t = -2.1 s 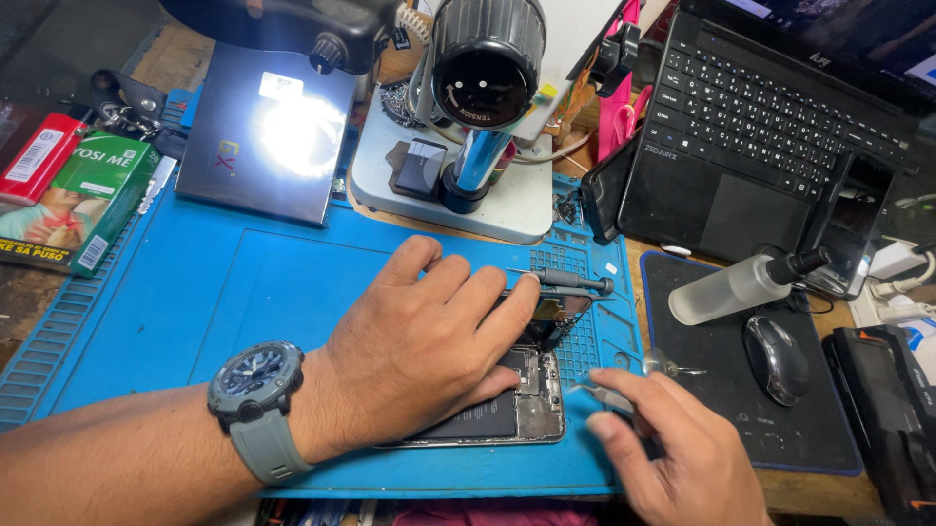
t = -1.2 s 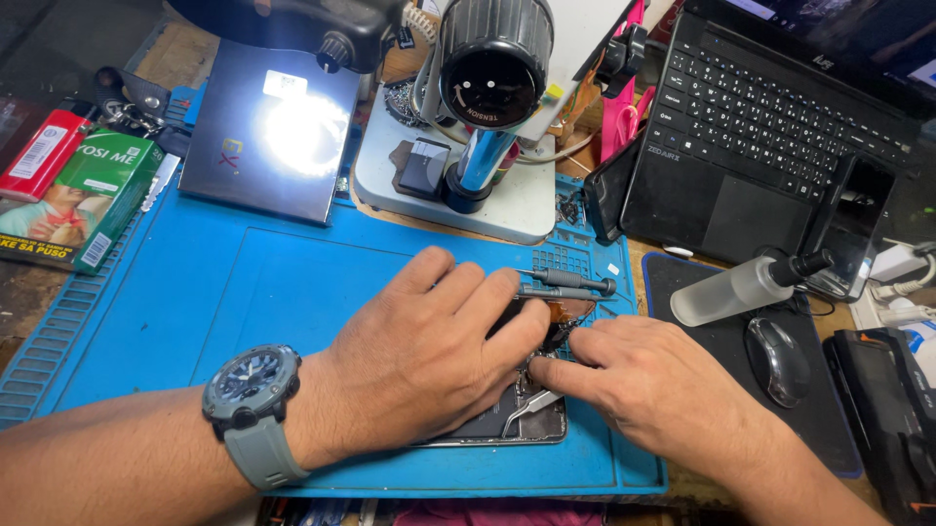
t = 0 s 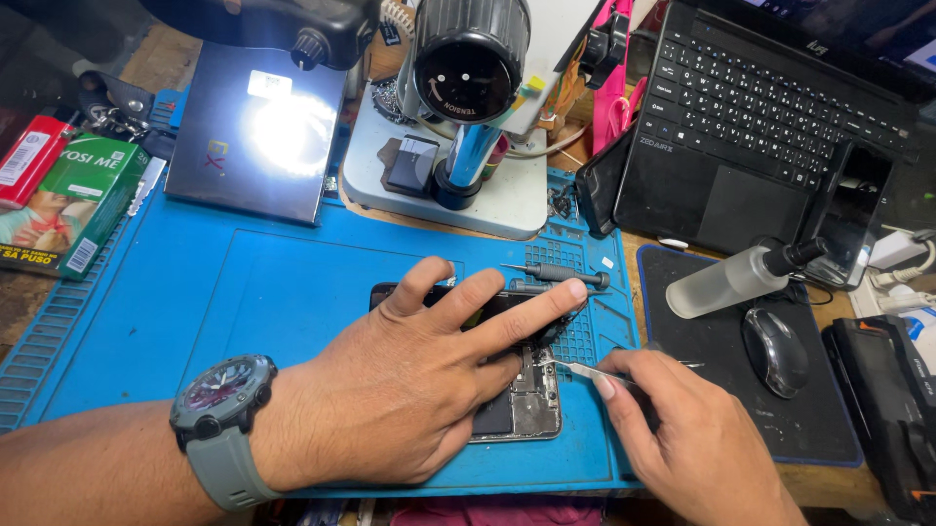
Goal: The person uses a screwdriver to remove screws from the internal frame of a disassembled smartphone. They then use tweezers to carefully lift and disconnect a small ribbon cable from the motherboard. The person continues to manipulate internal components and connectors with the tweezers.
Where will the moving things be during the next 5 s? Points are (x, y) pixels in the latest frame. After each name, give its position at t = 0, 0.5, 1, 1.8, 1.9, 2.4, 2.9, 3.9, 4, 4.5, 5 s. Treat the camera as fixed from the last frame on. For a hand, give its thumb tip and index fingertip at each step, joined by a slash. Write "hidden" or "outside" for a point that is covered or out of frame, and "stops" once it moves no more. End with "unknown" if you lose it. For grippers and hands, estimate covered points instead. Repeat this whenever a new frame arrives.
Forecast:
curved metal tweezers: (597, 376) (600, 395) (594, 409) (583, 416) (582, 416) (590, 413) (584, 414) (585, 415) (584, 413) (588, 405) (591, 406)
left hand: (473, 413)/(495, 372) (468, 417)/(500, 372) (467, 415)/(500, 367) (464, 415)/(500, 359) (463, 415)/(498, 362) (460, 416)/(493, 365) (460, 416)/(494, 362) (462, 414)/(501, 357) (464, 414)/(500, 357) (462, 419)/(495, 362) (465, 418)/(513, 354)
right hand: (604, 387)/(604, 366) (604, 409)/(613, 389) (598, 416)/(613, 396) (593, 428)/(607, 413) (593, 429)/(606, 414) (599, 430)/(611, 416) (592, 429)/(607, 409) (590, 426)/(607, 407) (591, 427)/(606, 408) (594, 420)/(609, 397) (593, 419)/(609, 393)

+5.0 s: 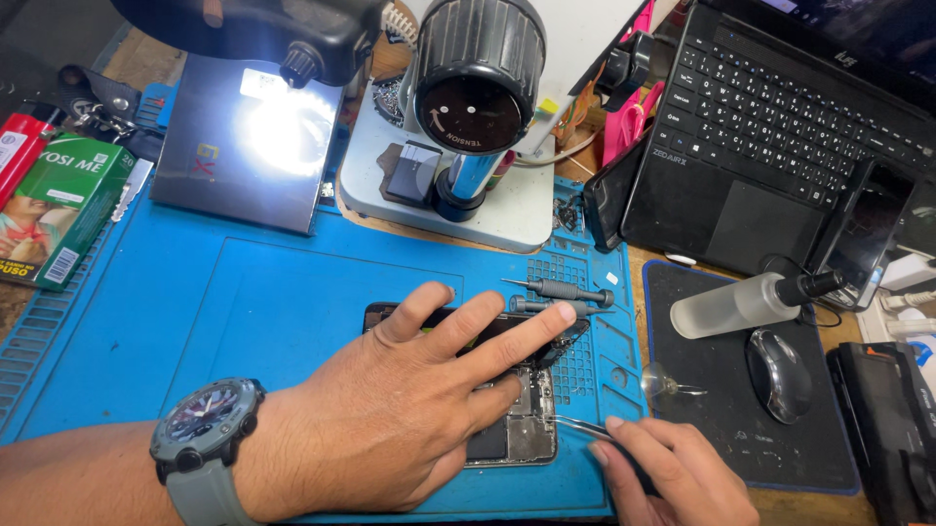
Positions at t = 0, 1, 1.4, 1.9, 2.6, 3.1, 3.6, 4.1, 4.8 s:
left hand: (461, 445)/(514, 379) (474, 453)/(513, 381) (476, 451)/(513, 380) (475, 458)/(511, 383) (474, 457)/(512, 380) (473, 453)/(518, 372) (475, 453)/(522, 374) (473, 454)/(511, 384) (470, 452)/(506, 401)
right hand: (593, 443)/(611, 418) (599, 449)/(599, 433) (599, 448)/(598, 434) (596, 449)/(596, 433) (596, 447)/(595, 430) (596, 449)/(594, 430) (596, 449)/(594, 433) (596, 447)/(592, 431) (596, 439)/(611, 421)

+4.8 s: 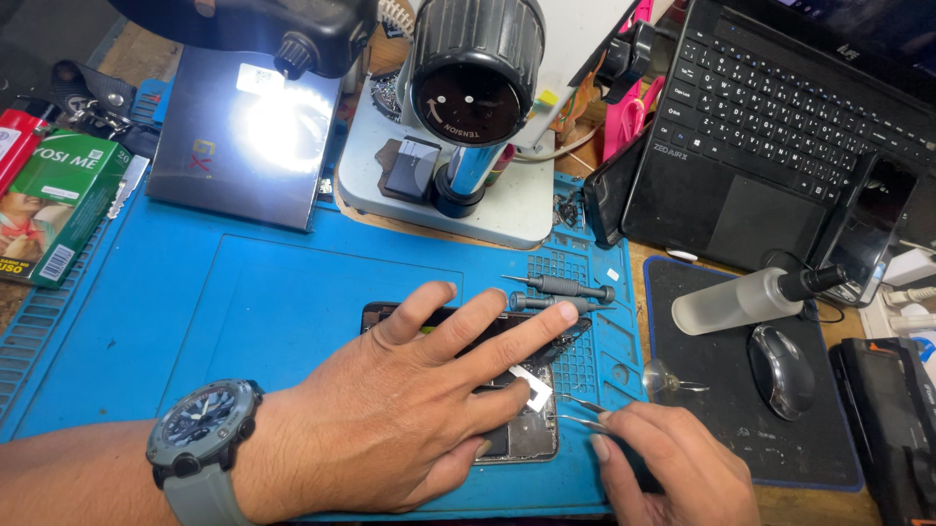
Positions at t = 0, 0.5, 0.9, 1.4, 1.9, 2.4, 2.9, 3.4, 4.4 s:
curved metal tweezers: (597, 421) (632, 450) (582, 461) (677, 404) (708, 342) (675, 372) (567, 343) (546, 341) (543, 335)
phone display panel: (493, 330) (490, 327) (488, 328) (497, 350) (532, 367) (521, 397) (511, 409) (497, 409) (491, 407)
U-shaped metal shield plate: (534, 387) (542, 392) (541, 395) (589, 391) (623, 358) (525, 339) (525, 339) (517, 320) (511, 320)
left hand: (468, 449)/(503, 398) (469, 446)/(516, 401) (467, 447)/(527, 397) (485, 395)/(534, 339) (472, 391)/(497, 349) (453, 444)/(451, 426) (427, 468)/(439, 438) (426, 482)/(426, 400) (408, 467)/(430, 388)
right hand: (594, 435)/(609, 417) (592, 440)/(657, 419) (553, 419)/(569, 390) (613, 405)/(613, 392) (661, 358)/(654, 369) (633, 371)/(630, 352) (562, 349)/(546, 329) (550, 350)/(547, 317) (544, 353)/(538, 319)

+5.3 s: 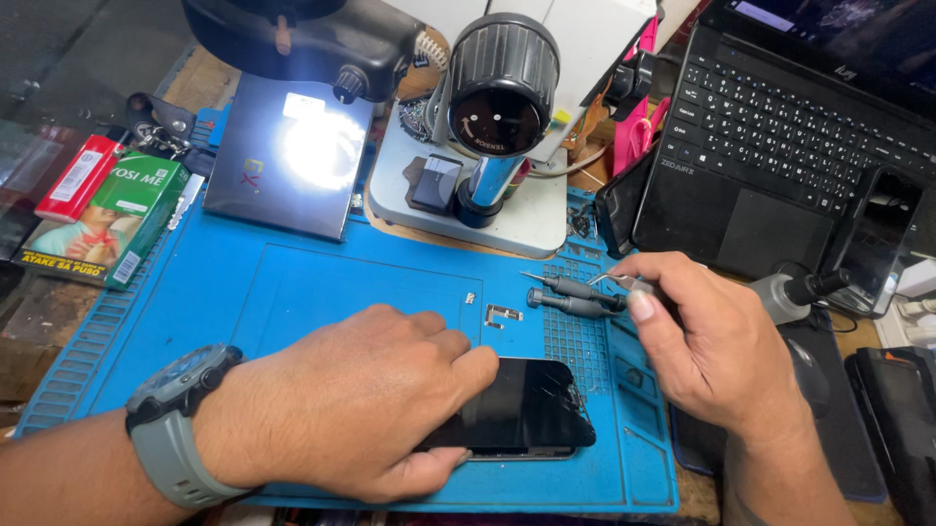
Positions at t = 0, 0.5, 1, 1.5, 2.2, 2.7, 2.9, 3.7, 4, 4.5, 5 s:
curved metal tweezers: (632, 283) (649, 246) (591, 369) (558, 389) (558, 391) (563, 386) (589, 378) (582, 322) (560, 328) (579, 322) (602, 362)
phone display panel: (515, 405) (517, 355) (509, 342) (500, 339) (500, 336) (499, 335) (500, 336) (505, 414) (504, 415) (501, 405) (502, 340)
L-shaped metal cover bracket: hidden hidden (493, 386) (493, 386) (493, 386) (494, 386) (517, 377) (518, 307) (499, 315) (489, 307) (489, 307)
left hand: (451, 462)/(449, 392) (477, 375)/(462, 351) (448, 352)/(476, 334) (444, 345)/(485, 320) (446, 342)/(488, 318) (445, 343)/(487, 320) (445, 343)/(487, 320) (423, 468)/(445, 404) (420, 469)/(445, 402) (420, 442)/(445, 394) (442, 354)/(448, 337)
right hand: (634, 293)/(623, 270) (649, 256)/(650, 236) (606, 372)/(605, 345) (582, 398)/(585, 372) (580, 403)/(587, 378) (588, 398)/(591, 376) (612, 388)/(620, 368) (600, 340)/(606, 323) (575, 348)/(582, 327) (583, 335)/(589, 307) (627, 356)/(637, 340)

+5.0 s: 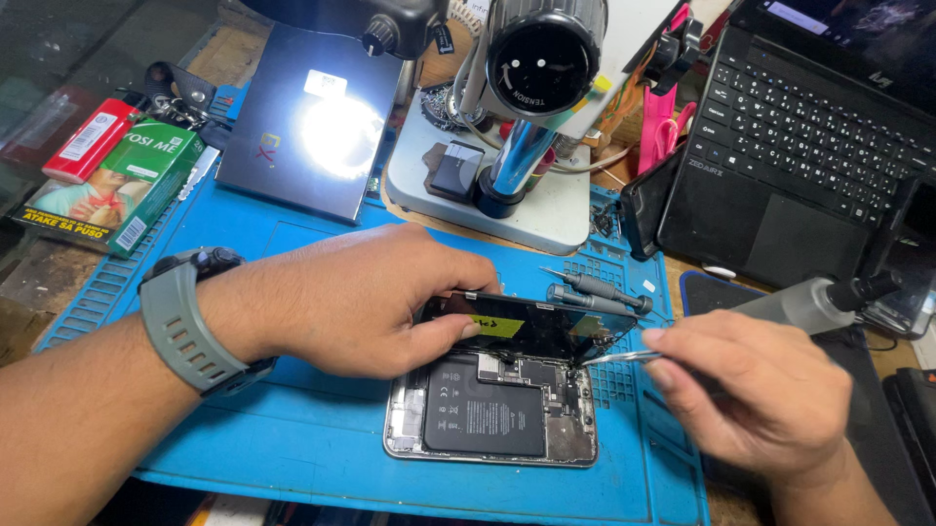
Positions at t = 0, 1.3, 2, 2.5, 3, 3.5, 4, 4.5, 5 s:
curved metal tweezers: (629, 357) (583, 386) (565, 469) (560, 481) (573, 405) (555, 414) (559, 382) (605, 382) (571, 384)
left hand: (463, 338)/(469, 322) (458, 329)/(478, 318) (453, 339)/(473, 314) (433, 370)/(472, 302) (434, 369)/(477, 287) stops
right hand: (656, 351)/(667, 335) (599, 399)/(596, 368) (564, 480)/(557, 435) (568, 487)/(567, 465) (557, 421)/(546, 399) (557, 422)/(535, 387) (519, 406)/(525, 389) (552, 406)/(561, 392) (530, 409)/(525, 387)

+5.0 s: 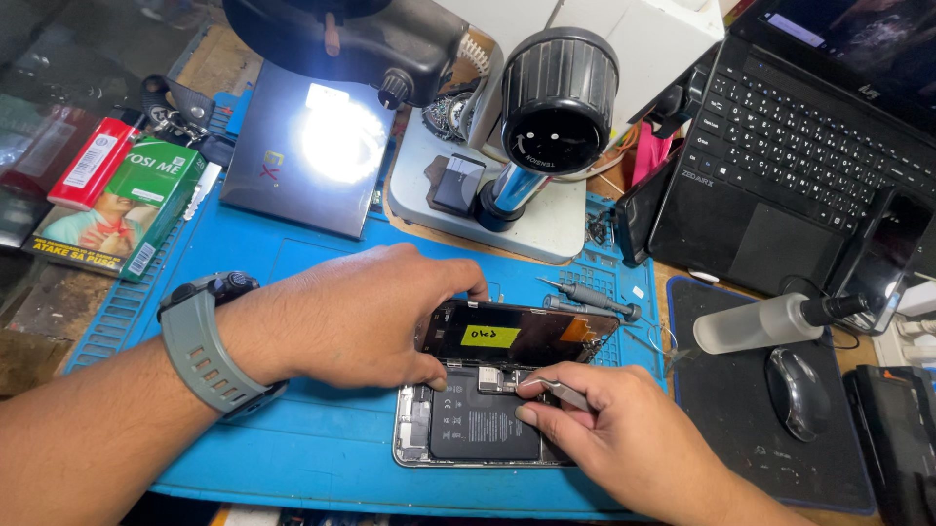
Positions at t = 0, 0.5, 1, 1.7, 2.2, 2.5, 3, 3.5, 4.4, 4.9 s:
curved metal tweezers: (566, 393) (564, 386) (571, 506) (583, 492) (590, 484) (594, 479) (564, 410) (552, 396) (544, 402) (545, 411)
left hand: (445, 389)/(479, 305) (444, 390)/(478, 304) (440, 381)/(477, 306) (447, 380)/(481, 304) (454, 386)/(491, 307) (450, 379)/(480, 309) (444, 381)/(458, 317) (447, 381)/(466, 314) (446, 381)/(464, 314) (445, 385)/(459, 323)
right hand: (527, 418)/(522, 395) (520, 415)/(525, 397) (565, 490)/(560, 460) (544, 514)/(551, 465) (574, 508)/(561, 469) (606, 491)/(617, 459) (579, 427)/(587, 402) (568, 413)/(580, 396) (564, 414)/(570, 400) (564, 426)/(579, 410)

